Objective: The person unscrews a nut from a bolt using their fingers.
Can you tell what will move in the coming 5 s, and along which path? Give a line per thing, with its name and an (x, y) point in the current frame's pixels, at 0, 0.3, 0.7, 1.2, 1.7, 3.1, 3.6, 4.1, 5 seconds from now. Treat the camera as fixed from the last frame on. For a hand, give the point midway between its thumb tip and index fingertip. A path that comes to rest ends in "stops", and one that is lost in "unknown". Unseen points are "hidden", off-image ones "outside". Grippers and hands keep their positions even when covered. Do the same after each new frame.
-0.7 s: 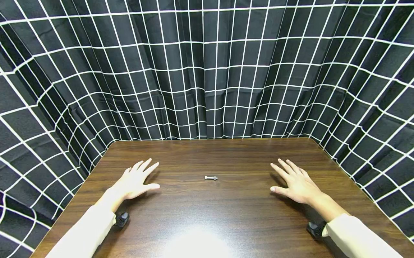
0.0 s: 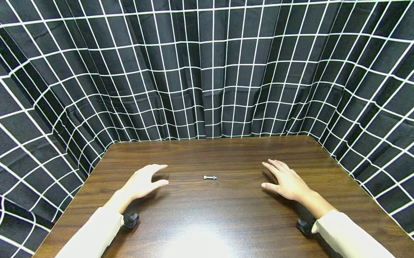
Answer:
silver bolt: (209, 178) (209, 178) (209, 178) (209, 178) (209, 178) (210, 178) (211, 176) (211, 172) (213, 168)
small silver nut: (214, 178) (214, 178) (214, 178) (214, 178) (214, 178) (214, 178) (215, 176) (216, 172) (218, 168)
left hand: (171, 174) (177, 175) (183, 176) (190, 175) (198, 174) (211, 178) (212, 177) (211, 172) (213, 168)
right hand: (266, 174) (262, 173) (253, 169) (242, 169) (232, 175) (220, 178) (221, 175) (221, 172) (224, 166)

